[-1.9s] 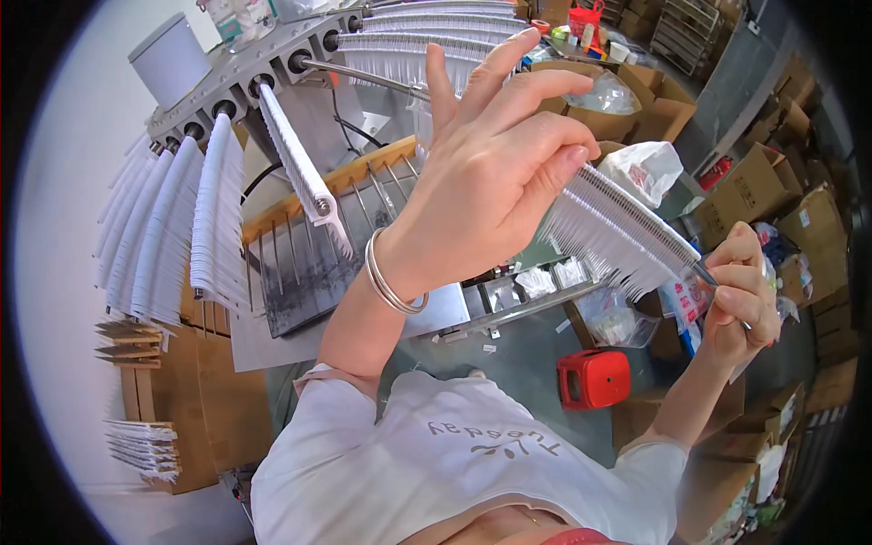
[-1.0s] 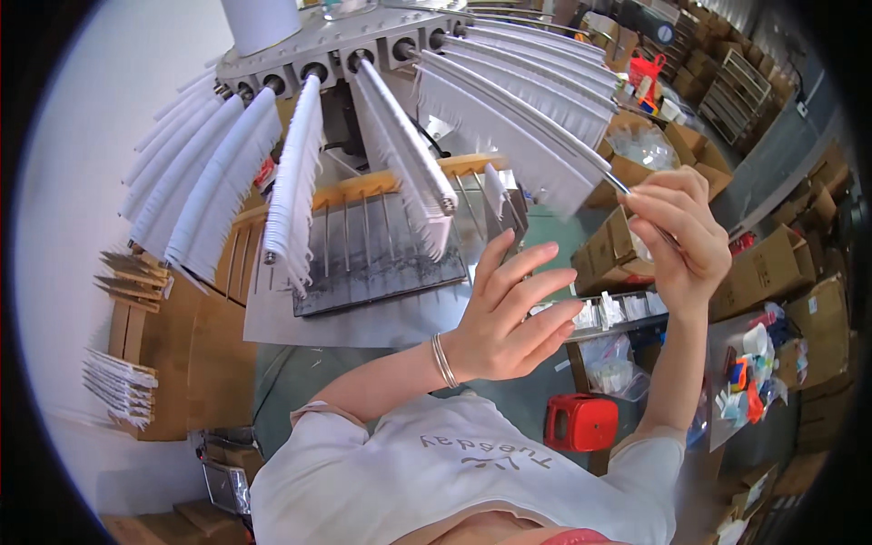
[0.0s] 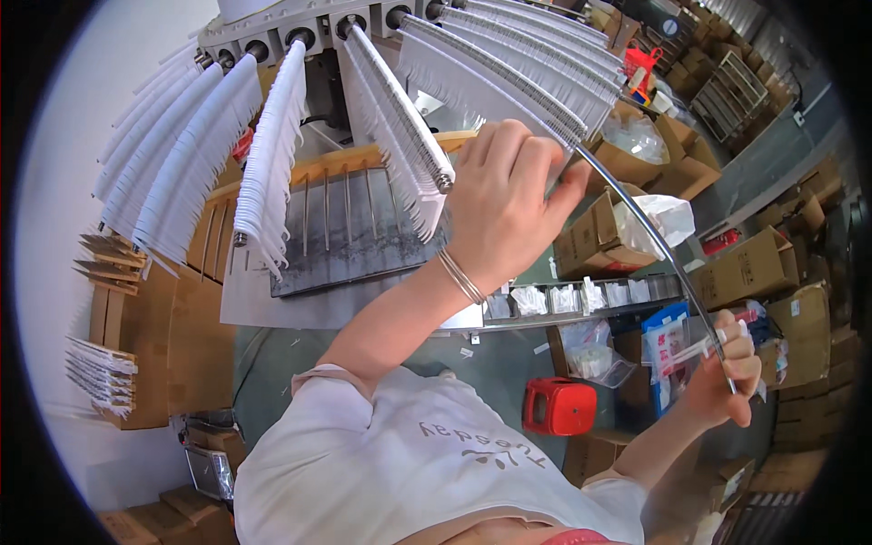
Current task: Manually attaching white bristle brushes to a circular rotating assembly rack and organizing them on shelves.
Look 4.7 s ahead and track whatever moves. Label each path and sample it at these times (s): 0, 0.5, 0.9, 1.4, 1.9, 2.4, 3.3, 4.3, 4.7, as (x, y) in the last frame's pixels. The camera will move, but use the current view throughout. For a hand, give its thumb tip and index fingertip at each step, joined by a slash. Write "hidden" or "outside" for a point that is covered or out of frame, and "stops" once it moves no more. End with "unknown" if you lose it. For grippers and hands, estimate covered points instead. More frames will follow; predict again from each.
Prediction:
long metal rod: (661, 245) (666, 255) (649, 265) (537, 342) (550, 272) (527, 263) (505, 355) (363, 242) hidden
small bunch of white bristle pieces: (483, 167) (483, 167) (483, 167) (483, 167) (483, 167) (479, 175) (522, 351) (340, 251) (340, 251)
empty wooden rack with metal pins: (341, 163) (341, 163) (341, 163) (341, 163) (341, 163) (341, 163) (341, 163) (314, 178) (357, 227)
left hand: (568, 166)/(555, 162) (559, 158)/(554, 163) (591, 349)/(573, 324) (598, 285)/(609, 266) (537, 255)/(531, 215) (461, 162)/(470, 155) (431, 308)/(444, 320) (209, 265)/(235, 259) (172, 111)/(202, 86)
right hand: (737, 436)/(724, 370) (720, 454)/(718, 402) (724, 391)/(718, 375) (609, 318)/(623, 269) (568, 385)/(564, 367) (554, 342)/(548, 336) (553, 391)/(554, 383) (531, 168)/(508, 155) (476, 193)/(474, 186)

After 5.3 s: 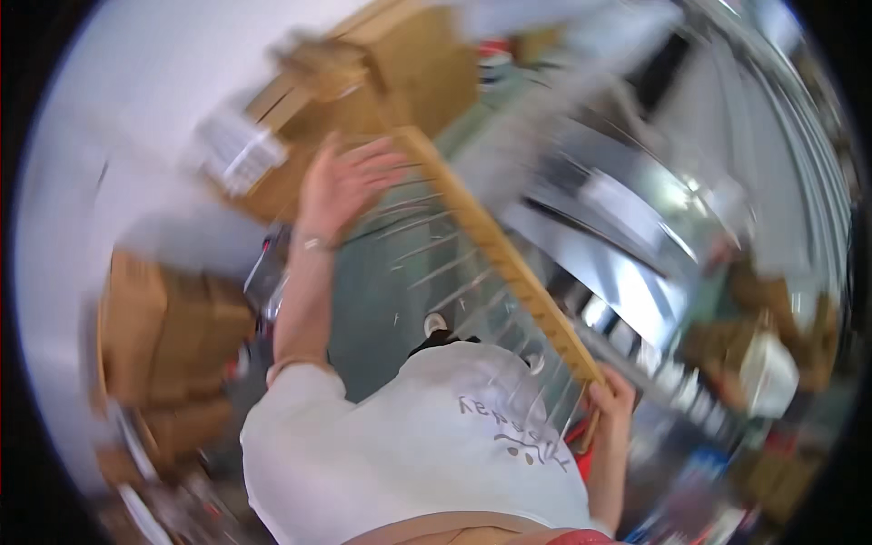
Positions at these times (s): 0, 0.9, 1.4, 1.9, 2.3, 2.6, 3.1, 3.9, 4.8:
empty wooden rack with metal pins: (497, 256) (301, 92) (295, 85) stops
wooden rack loaded with white bristle pieces: (248, 136) (248, 136) (248, 136) (244, 140) (249, 124) (262, 112) (272, 137) (293, 430) outside
left hand: (331, 141)/(378, 145) (347, 356)/(344, 361) (308, 323)/(308, 331) (266, 262)/(266, 266) (228, 168)/(230, 166) (168, 214)/(171, 216) (228, 73)/(230, 103) (277, 323)/(290, 349) (408, 211)/(422, 249)
right hand: (586, 382)/(585, 362) (350, 124)/(348, 124) (344, 117)/(339, 125) (279, 158)/(287, 178) (283, 147)/(291, 163) (309, 138)/(309, 143) (345, 196)/(352, 207) (377, 494)/(389, 501) outside/(517, 527)

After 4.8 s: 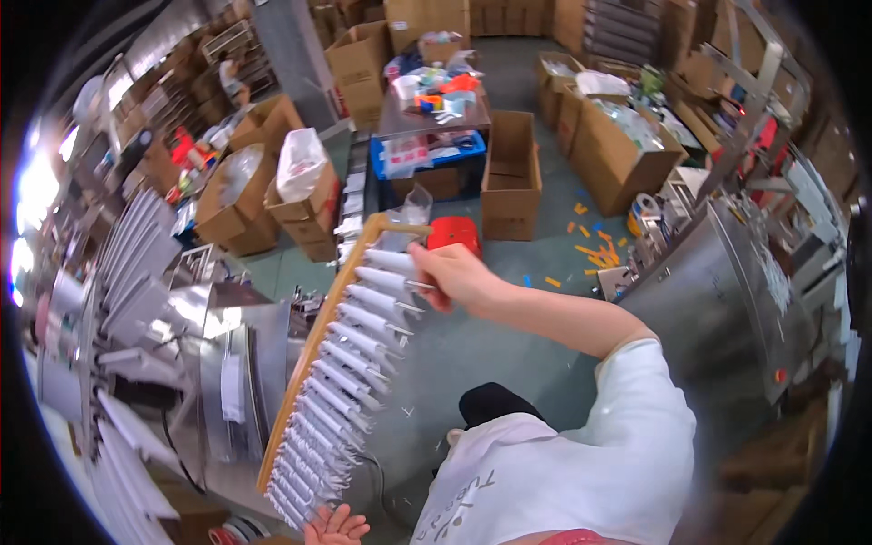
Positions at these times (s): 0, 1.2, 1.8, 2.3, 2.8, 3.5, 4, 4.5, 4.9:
wooden rack loaded with white bristle pieces: (334, 368) (278, 249) (208, 348) (178, 385) (168, 382) (212, 423) (204, 402) (209, 409) (206, 409)
left hand: (306, 530)/(324, 509) (250, 480)/(263, 470) (262, 511)/(281, 499) (231, 517)/(242, 502) (205, 515)/(214, 504) (202, 493)/(215, 474) (191, 484)/(205, 466) (185, 480)/(201, 462) (201, 492)/(213, 471)
right hand: (412, 247)/(428, 286) (332, 189)/(341, 230) (299, 205)/(314, 233) (216, 246)/(228, 264) (185, 272)/(200, 292) (210, 271)/(217, 279) (216, 264)/(212, 273) (210, 263)/(219, 274) (206, 274)/(215, 283)

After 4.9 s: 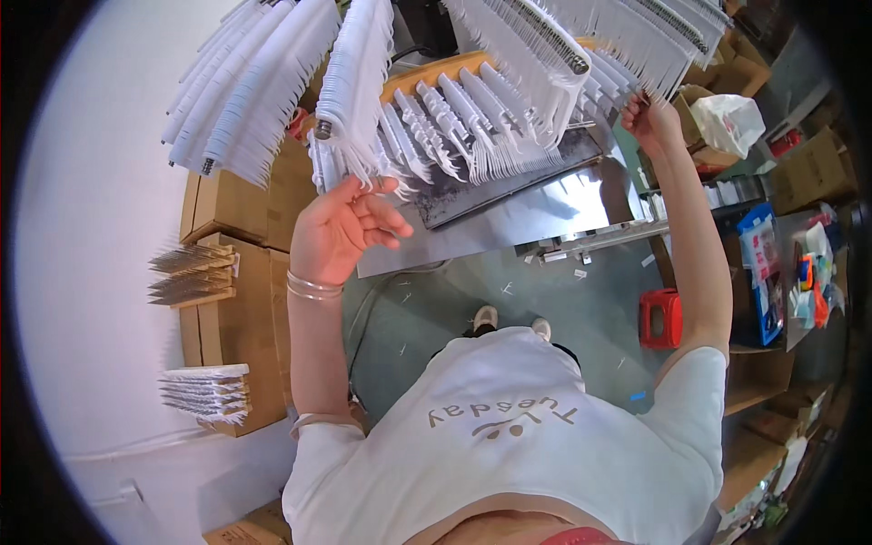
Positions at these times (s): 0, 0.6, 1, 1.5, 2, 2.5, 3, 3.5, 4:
wooden rack loaded with white bristle pieces: (463, 109) (475, 118) (426, 132) (418, 137) (425, 129) stops
left hand: (343, 178)/(390, 184) (321, 209)/(367, 220) (288, 171)/(341, 137) (274, 172)/(326, 135) (357, 170)/(345, 149) (348, 158)/(344, 154) (347, 157)/(344, 155) (347, 155)/(344, 151) (361, 149)/(356, 142)
right hand: (644, 78)/(639, 95) (658, 73)/(648, 88) (687, 114)/(658, 134) (692, 155)/(666, 178) (687, 184)/(660, 205) (682, 199)/(657, 218) (679, 204)/(654, 221) (675, 205)/(651, 222) (672, 214)/(651, 231)

